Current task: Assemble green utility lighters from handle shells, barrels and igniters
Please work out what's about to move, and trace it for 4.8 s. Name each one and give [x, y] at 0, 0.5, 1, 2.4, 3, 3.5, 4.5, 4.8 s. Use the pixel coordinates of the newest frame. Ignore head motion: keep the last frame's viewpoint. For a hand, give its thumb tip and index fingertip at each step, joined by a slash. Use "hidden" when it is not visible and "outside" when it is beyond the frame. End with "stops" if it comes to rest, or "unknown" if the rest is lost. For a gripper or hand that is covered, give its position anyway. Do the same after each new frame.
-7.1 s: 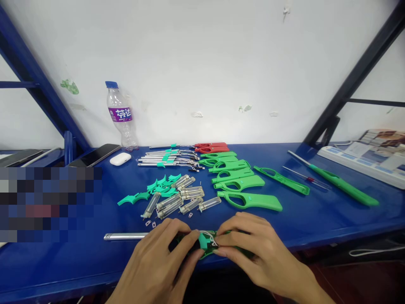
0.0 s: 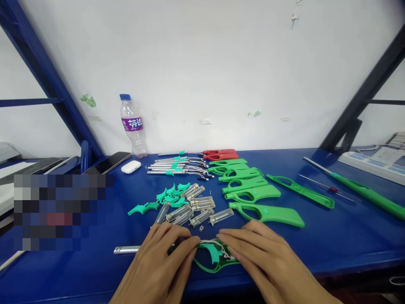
clear plastic fuel tank: [221, 216] [221, 216] [221, 216] [221, 216] [219, 216] [219, 219] [227, 215] [229, 209]
small metal valve lever: [201, 228] [201, 228] [201, 228] [201, 228] hidden hidden [215, 206] [217, 206]
left hand: [187, 247]/[203, 239] [190, 248]/[203, 242] [183, 250]/[202, 245] [185, 246]/[198, 250] [192, 217]/[199, 228] [193, 220]/[200, 230] [215, 202]/[214, 214] [214, 201]/[216, 210]
right hand: [235, 250]/[217, 241] [234, 255]/[218, 247] [232, 257]/[219, 250] [228, 261]/[215, 249] [223, 220]/[218, 219] [223, 217]/[218, 219] [223, 219]/[218, 213] [230, 213]/[219, 208]

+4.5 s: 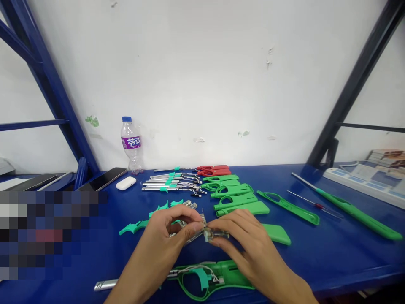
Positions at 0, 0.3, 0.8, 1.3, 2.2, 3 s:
clear plastic fuel tank: [216, 234] [218, 228] [216, 227] [216, 233] [217, 239] [223, 226]
small metal valve lever: [204, 225] [207, 224] [209, 225] [212, 230] [211, 237] [215, 225]
left hand: [204, 221]/[203, 232] [203, 219]/[205, 228] [200, 219]/[207, 231] [195, 220]/[210, 236] [187, 230]/[193, 258] [201, 229]/[205, 230]
right hand: [212, 238]/[208, 232] [219, 231]/[209, 226] [222, 231]/[208, 234] [218, 237]/[221, 259] [221, 241]/[214, 261] [225, 236]/[216, 232]

